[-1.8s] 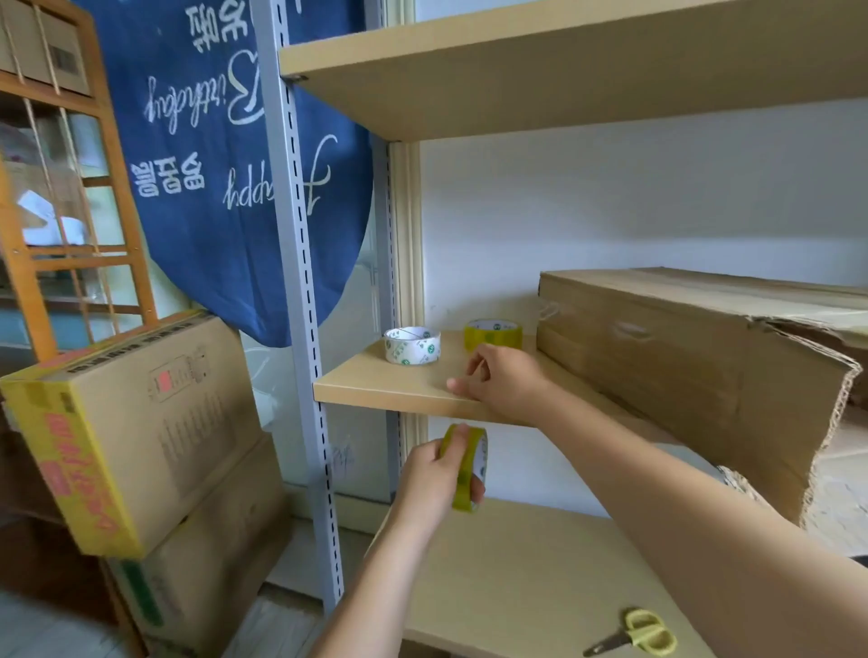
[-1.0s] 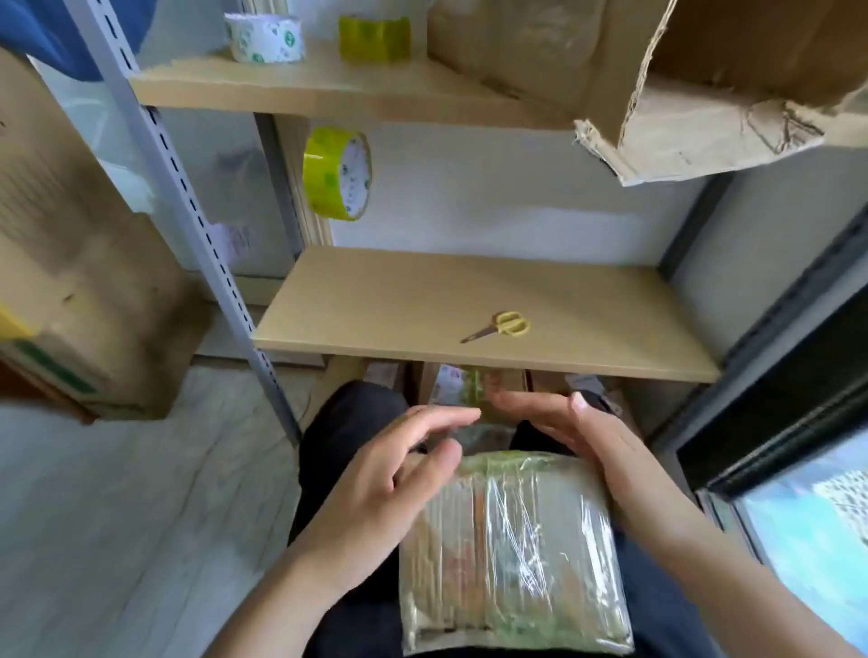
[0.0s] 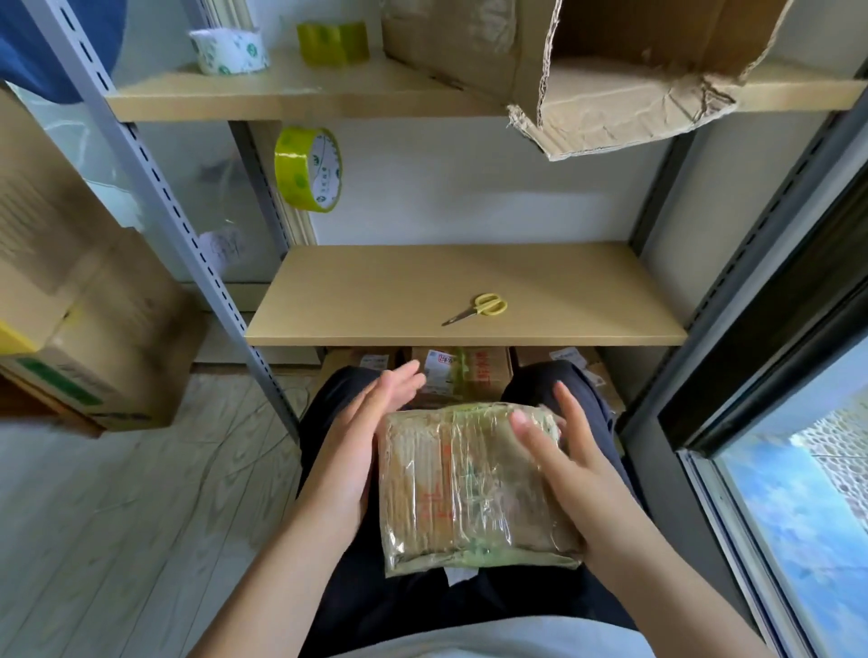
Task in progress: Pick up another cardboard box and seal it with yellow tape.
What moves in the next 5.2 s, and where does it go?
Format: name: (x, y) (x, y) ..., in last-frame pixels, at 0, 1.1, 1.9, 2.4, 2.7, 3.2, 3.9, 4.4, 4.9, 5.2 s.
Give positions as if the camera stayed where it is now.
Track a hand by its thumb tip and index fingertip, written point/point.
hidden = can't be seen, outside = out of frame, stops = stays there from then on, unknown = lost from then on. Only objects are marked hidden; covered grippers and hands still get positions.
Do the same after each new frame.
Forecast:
small taped cardboard box with white label: (475, 488) (451, 357) (450, 373) (457, 358) (458, 357) (448, 370) (424, 366) (343, 273) (301, 257) (284, 249)
left hand: (422, 358)/(434, 374) (443, 343)/(402, 302) (374, 343)/(412, 355) (389, 332)/(427, 346) (431, 368)/(423, 344) (393, 376)/(387, 371) (381, 348)/(405, 360) (287, 277)/(306, 302) (280, 271)/(254, 281) (261, 264)/(236, 282)
right hand: (498, 426)/(541, 373) (455, 357)/(514, 301) (482, 333)/(472, 341) (486, 334)/(466, 346) (485, 337)/(467, 343) (478, 333)/(457, 342) (462, 380)/(450, 369) (375, 304)/(408, 273) (328, 310)/(359, 258) (308, 310)/(338, 256)

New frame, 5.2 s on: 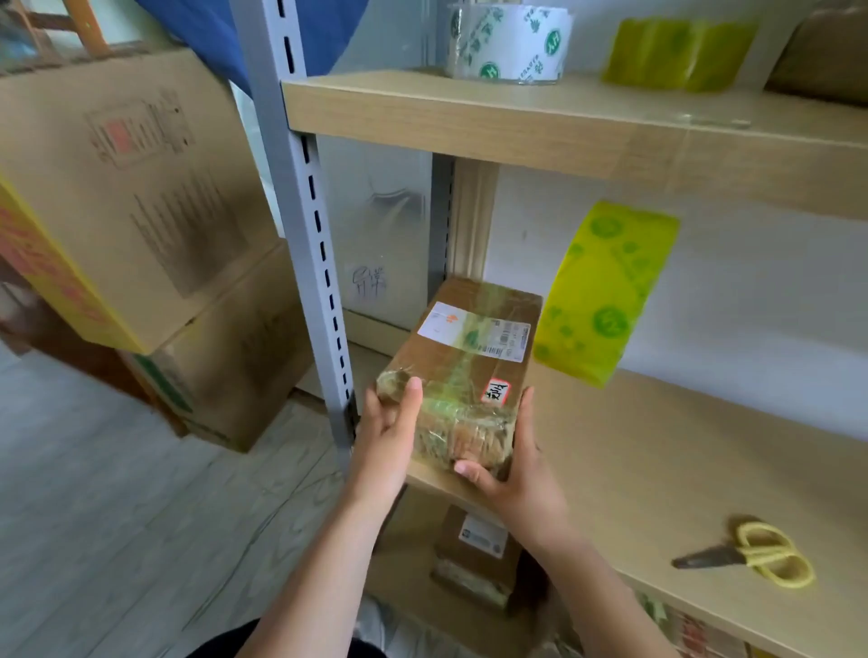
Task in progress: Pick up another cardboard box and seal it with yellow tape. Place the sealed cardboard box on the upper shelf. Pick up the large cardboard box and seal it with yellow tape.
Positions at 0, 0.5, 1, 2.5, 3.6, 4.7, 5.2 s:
small taped cardboard box with white label: (461, 373) (465, 390) stops
large worn cardboard box: (825, 57) (825, 57) (825, 57) hidden outside outside outside
left hand: (413, 374)/(368, 372) (501, 559)/(453, 497) unknown
right hand: (454, 459)/(523, 381) (560, 603)/(600, 506) unknown

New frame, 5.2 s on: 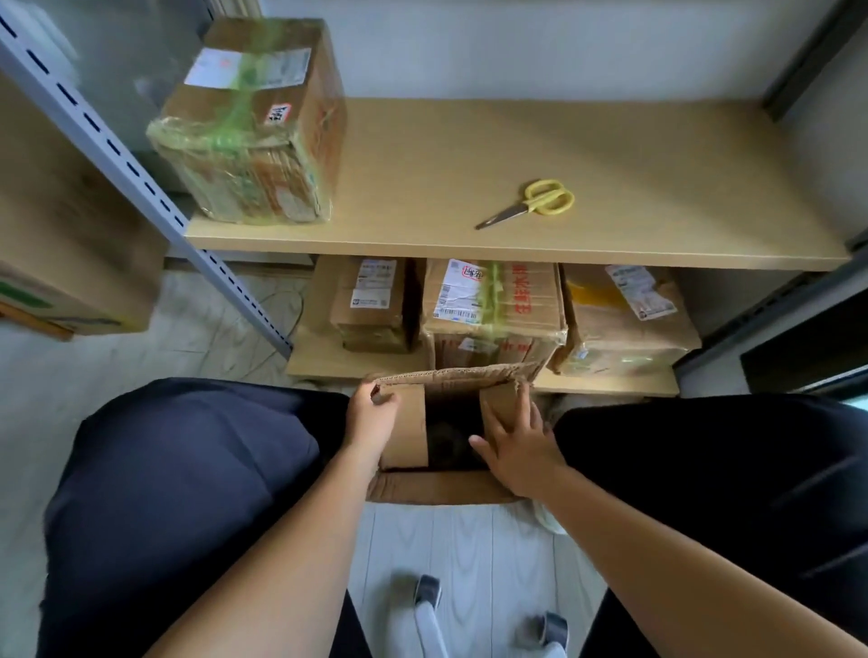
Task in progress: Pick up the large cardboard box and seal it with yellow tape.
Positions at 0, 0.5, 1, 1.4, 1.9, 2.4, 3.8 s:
large worn cardboard box: (448, 437) (459, 440) (455, 452) (455, 433) (465, 427) (447, 422) (423, 431)
left hand: (399, 395)/(383, 382) (399, 393)/(414, 384) (448, 515)/(423, 405) (424, 463)/(421, 398) (449, 479)/(436, 377) (463, 468)/(452, 384) (446, 466)/(438, 389)
right hand: (475, 425)/(497, 387) (538, 382)/(548, 355) (502, 522)/(477, 411) (492, 439)/(487, 394) (494, 402)/(514, 372) (482, 388)/(497, 362) (479, 405)/(485, 397)

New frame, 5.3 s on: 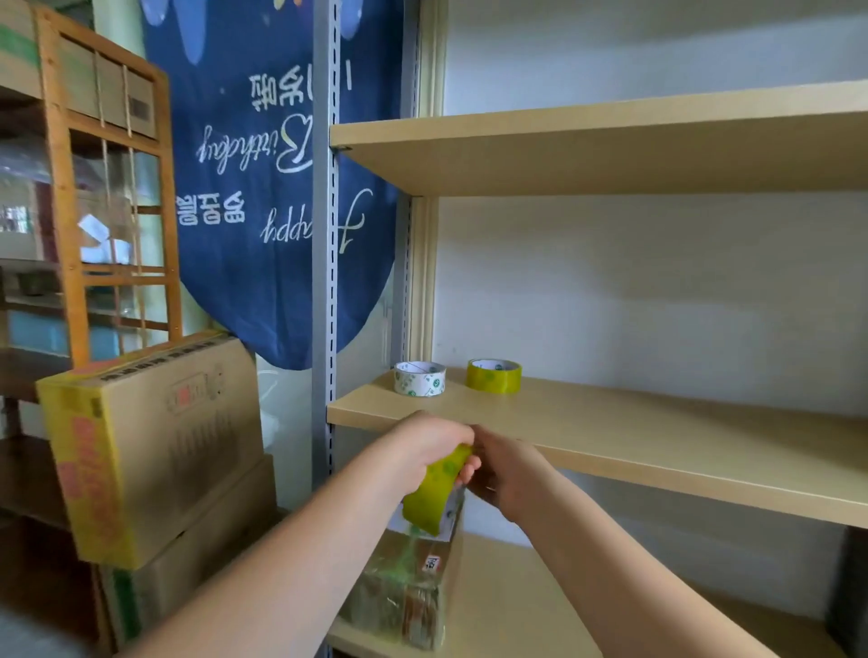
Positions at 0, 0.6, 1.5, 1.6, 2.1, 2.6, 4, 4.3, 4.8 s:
yellow tape roll: (437, 486) (432, 574) outside outside outside outside outside outside outside
left hand: (471, 444)/(476, 451) (475, 522)/(477, 528) outside outside outside outside outside outside outside
right hand: (458, 432)/(466, 445) (487, 489)/(477, 492) outside outside outside outside outside outside outside

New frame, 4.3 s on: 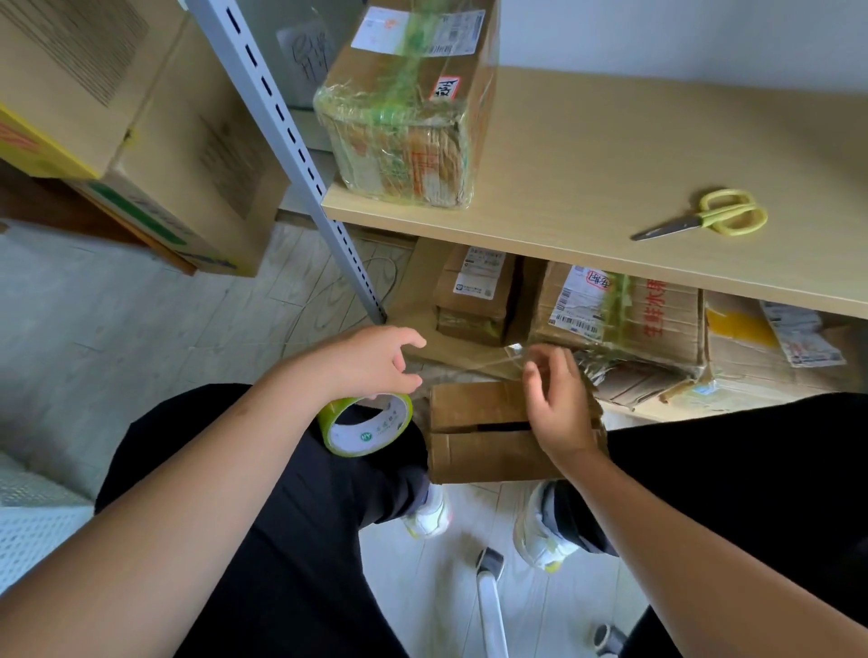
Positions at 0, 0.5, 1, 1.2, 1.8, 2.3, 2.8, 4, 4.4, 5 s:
yellow tape roll: (366, 422) (396, 418) (413, 424) (393, 437) (383, 439) (409, 442) (426, 431) hidden (415, 421) (385, 441)
left hand: (424, 377)/(429, 338) (442, 408)/(435, 391) (452, 422)/(448, 394) (441, 423)/(434, 392) (431, 444)/(469, 377) (454, 452)/(486, 409) (474, 435)/(466, 420) (473, 423)/(453, 411) (446, 416)/(409, 414) (427, 418)/(401, 440)
right hand: (530, 361)/(526, 355) (586, 375)/(588, 380) (612, 417)/(605, 430) (598, 407)/(595, 415) (582, 435)/(574, 431) (596, 429)/(589, 428) (597, 409)/(607, 415) (509, 401)/(526, 361) (507, 400)/(522, 358) (486, 408)/(482, 369)

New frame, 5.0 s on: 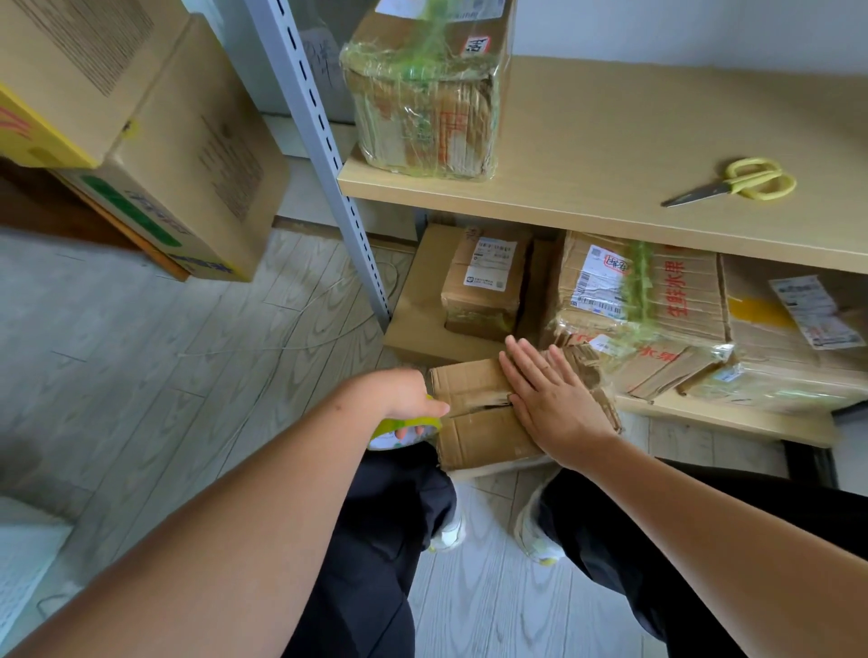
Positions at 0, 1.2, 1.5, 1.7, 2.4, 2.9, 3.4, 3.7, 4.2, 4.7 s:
yellow-handled scissors: (736, 183) (736, 183) (736, 183) (736, 183) (736, 183) (715, 203) (648, 217) (474, 374) (450, 477) (434, 471)
left hand: (447, 405)/(419, 429) (443, 410)/(409, 433) (430, 420)/(416, 429) (429, 417)/(419, 435) (429, 402)/(422, 394) (470, 303)/(476, 301) (444, 307)/(463, 309) (411, 369)/(421, 374) (421, 415)/(418, 398) (414, 411)/(411, 415)
right hand: (510, 392)/(502, 354) (460, 465)/(439, 395) (448, 459)/(438, 390) (423, 394)/(425, 353) (575, 197)/(558, 181) (761, 209)/(734, 212) (683, 226)/(664, 209) (472, 388)/(478, 378) (430, 479)/(437, 500) (400, 444)/(418, 490)

